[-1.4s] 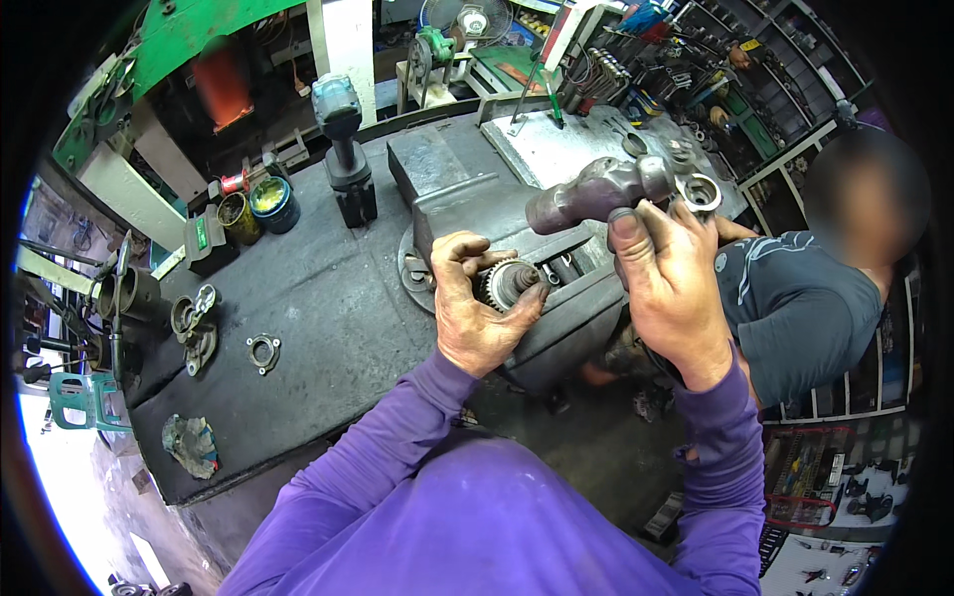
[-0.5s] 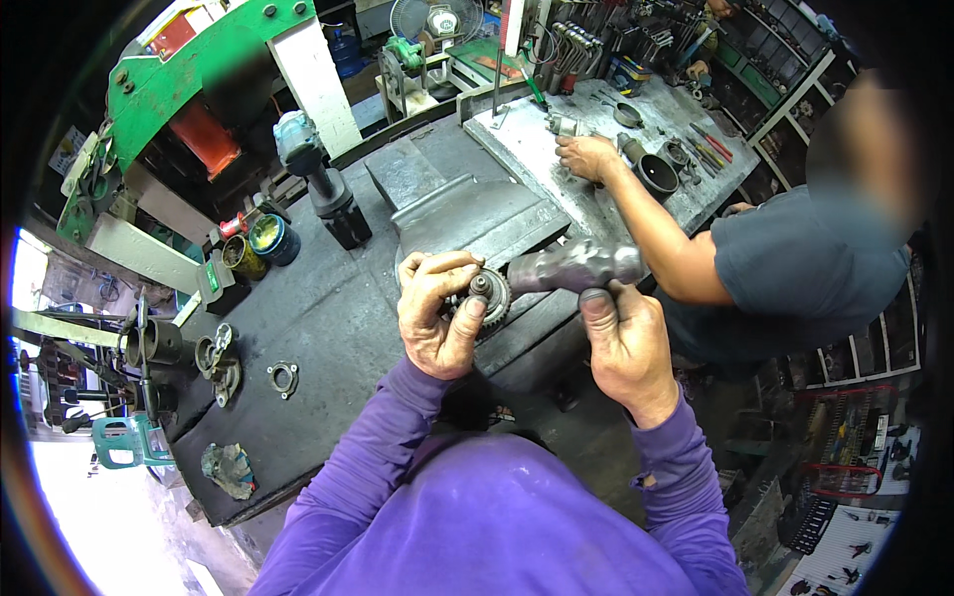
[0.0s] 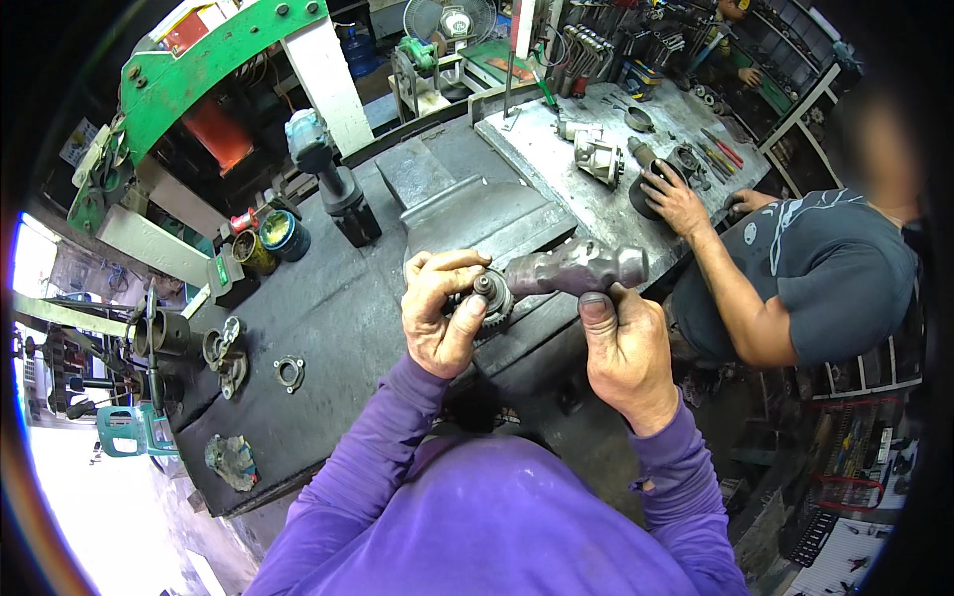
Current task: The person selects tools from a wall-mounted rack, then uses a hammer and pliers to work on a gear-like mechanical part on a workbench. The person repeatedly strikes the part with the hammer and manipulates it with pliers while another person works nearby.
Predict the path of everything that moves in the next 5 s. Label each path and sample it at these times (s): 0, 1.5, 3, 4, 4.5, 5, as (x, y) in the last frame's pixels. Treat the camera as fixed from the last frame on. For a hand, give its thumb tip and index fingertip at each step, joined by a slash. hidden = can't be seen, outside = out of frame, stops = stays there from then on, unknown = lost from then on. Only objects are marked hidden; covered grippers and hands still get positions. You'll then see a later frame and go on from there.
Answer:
ball-peen hammer: (587, 274) (388, 340) (383, 326) (383, 326) hidden hidden
left hand: (484, 302)/(478, 279) (497, 299)/(513, 267) (482, 300)/(475, 258) (402, 204)/(422, 176) (615, 442)/(647, 436) (616, 471)/(615, 469)
right hand: (567, 297)/(573, 283) (376, 353)/(378, 336) (648, 288)/(646, 284) (555, 550)/(565, 546) (569, 590)/(566, 590) (573, 594)/(570, 591)

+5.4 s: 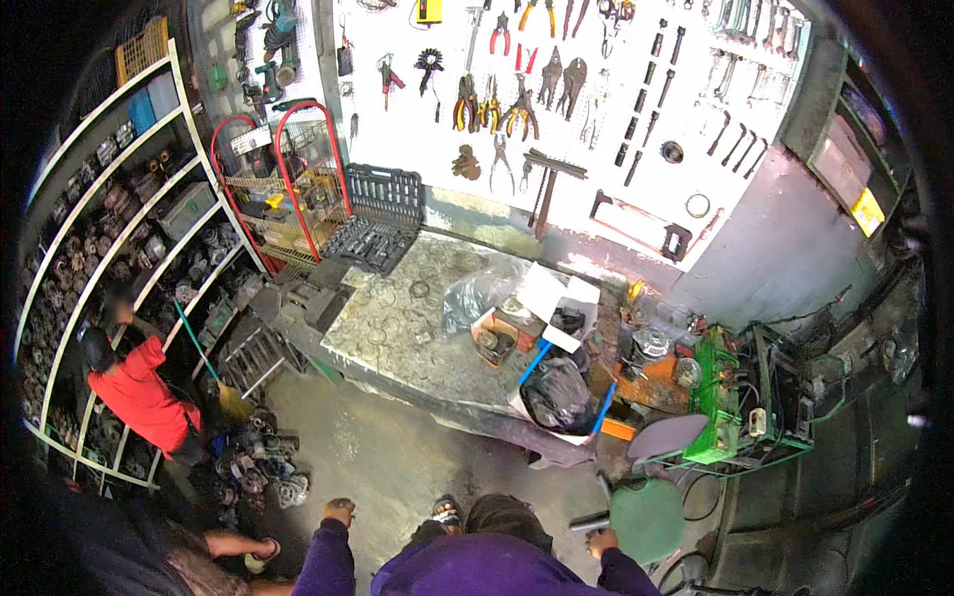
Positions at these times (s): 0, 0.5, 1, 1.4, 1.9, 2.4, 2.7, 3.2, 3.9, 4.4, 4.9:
silver slip-joint pliers: (525, 174) (525, 174) (508, 159) (514, 167) (530, 191) (523, 192) (473, 236) (384, 346) outside outside hidden
left hand: (353, 509)/(351, 506) (341, 509)/(335, 512) (296, 453)/(298, 463) (298, 440)/(299, 450) (303, 440)/(304, 449) (303, 446)/(304, 453) (297, 461)/(298, 465) (384, 514)/(381, 515) outside outside unknown
right hand: (583, 533)/(583, 533) (505, 267)/(510, 268) (501, 153)/(510, 154) (506, 164)/(513, 165) (524, 189)/(531, 197) (522, 190)/(527, 187) (462, 243)/(469, 238) (389, 359)/(377, 357) outside outside unknown

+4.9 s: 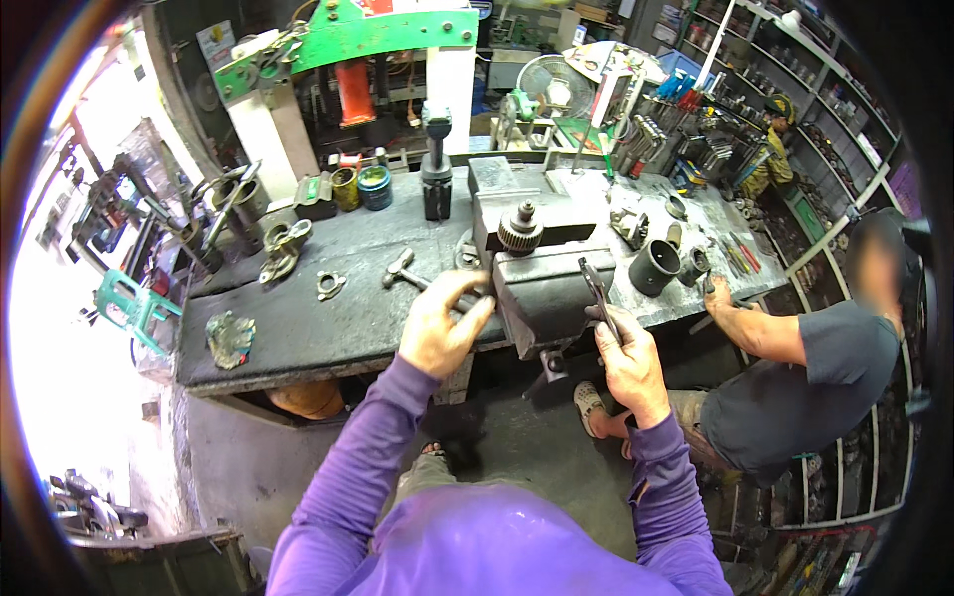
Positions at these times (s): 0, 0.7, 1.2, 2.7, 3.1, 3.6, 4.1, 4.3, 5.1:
metal gear with shaft: (520, 231) (524, 234) (524, 233) (541, 234) (542, 237) (537, 236) (529, 236) (525, 235) (519, 236)
silver slip-joint pliers: (601, 301) (594, 251) (572, 244) (572, 248) (565, 242) (563, 232) (593, 242) (587, 241) (548, 207)
left hand: (485, 308)/(479, 281) (532, 235)/(531, 214) (531, 232)/(535, 214) (540, 235)/(548, 224) (539, 235)/(549, 224) (533, 233)/(553, 222) (530, 232)/(537, 222) (523, 234)/(527, 218) (515, 230)/(504, 215)
right hand: (598, 329)/(594, 314) (599, 271)/(594, 261) (585, 262)/(576, 266) (566, 255)/(584, 284) (562, 247)/(575, 281) (567, 232)/(585, 264) (601, 260)/(619, 265) (606, 262)/(618, 252) (574, 208)/(565, 193)

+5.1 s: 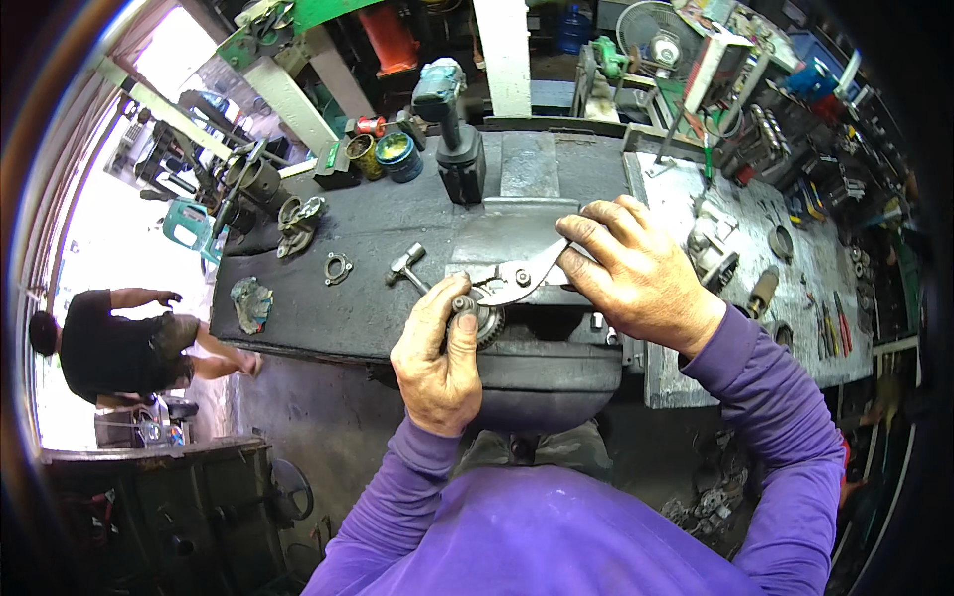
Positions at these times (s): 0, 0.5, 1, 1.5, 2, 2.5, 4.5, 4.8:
silver slip-joint pliers: (540, 273) (514, 274) (506, 275) (518, 272) (513, 270) (527, 232) (509, 265) (495, 253)
right hand: (585, 279)/(575, 252) (553, 278)/(573, 272) (534, 268)/(571, 246) (543, 278)/(576, 255) (546, 270)/(576, 253) (567, 229)/(573, 209) (559, 265)/(543, 250) (551, 239)/(520, 227)

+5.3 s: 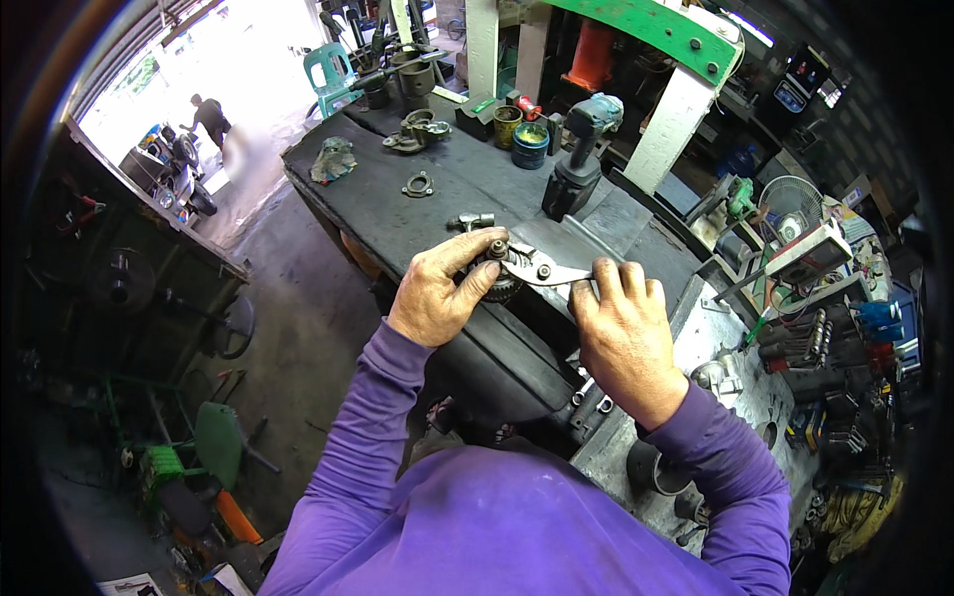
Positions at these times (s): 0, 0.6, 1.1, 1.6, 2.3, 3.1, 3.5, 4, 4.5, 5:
silver slip-joint pliers: (556, 274) (565, 296) (557, 317) (558, 319) (554, 315) (535, 381) (485, 413) (482, 422) stops
left hand: (496, 266)/(501, 234) (502, 269)/(513, 241) (514, 268)/(532, 249) (513, 271)/(533, 250) (522, 276)/(540, 261) (510, 268)/(530, 256) (491, 263)/(512, 246) (470, 255)/(478, 230) stops
right hand: (594, 322)/(588, 289) (565, 339)/(572, 319) (534, 335)/(533, 365) (535, 326)/(537, 361) (523, 313)/(542, 368) (508, 398)/(503, 417) (477, 435)/(483, 443) (495, 452)/(493, 448) (504, 448)/(499, 453) (504, 444)/(506, 454)

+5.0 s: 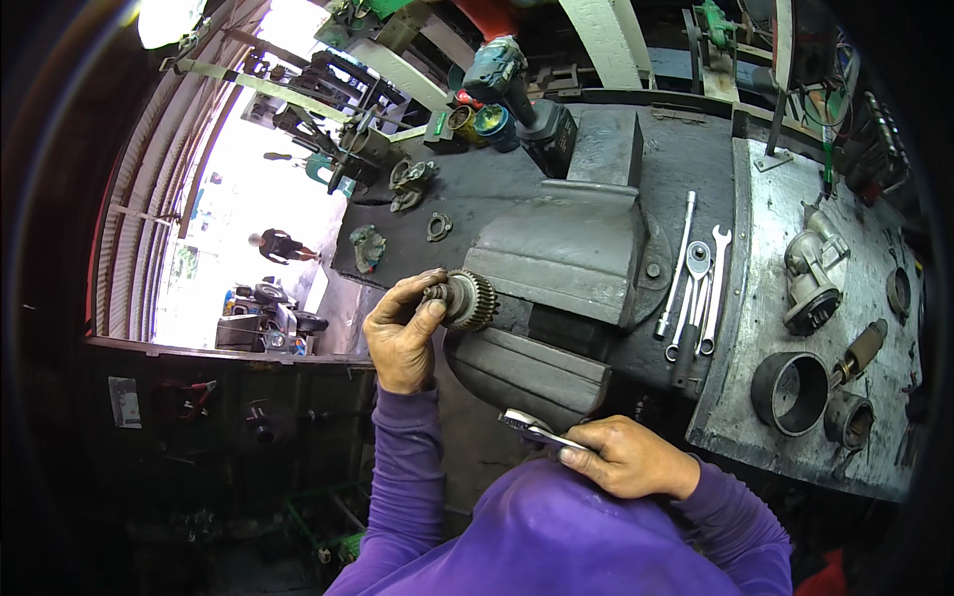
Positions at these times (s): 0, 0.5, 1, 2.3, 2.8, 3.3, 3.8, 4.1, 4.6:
metal gear with shaft: (464, 299) (466, 298) (464, 299) (469, 303) (470, 304) (485, 303) (488, 301) (492, 299) (493, 289)
silver slip-joint pliers: (547, 435) (513, 464) (469, 350) (447, 326) (448, 343) (433, 369) (466, 280) stops
steel vise handle: (546, 425) (546, 425) (546, 425) (546, 425) (546, 425) (546, 425) (546, 425) (579, 432) (617, 419)
left hand: (441, 305)/(433, 277) (452, 301)/(441, 270) (463, 300)/(460, 265) (467, 306)/(479, 276) (472, 312)/(482, 285) (482, 324)/(494, 297) (493, 319)/(497, 289) (494, 311)/(501, 283) (491, 287)/(505, 265)
right hand: (558, 458)/(579, 461) (547, 470)/(573, 474) (546, 354)/(560, 350) (548, 350)/(551, 340) (542, 393)/(541, 392) (476, 389)/(496, 390) (503, 367)/(516, 361) (629, 434)/(617, 416) (662, 415)/(653, 405)

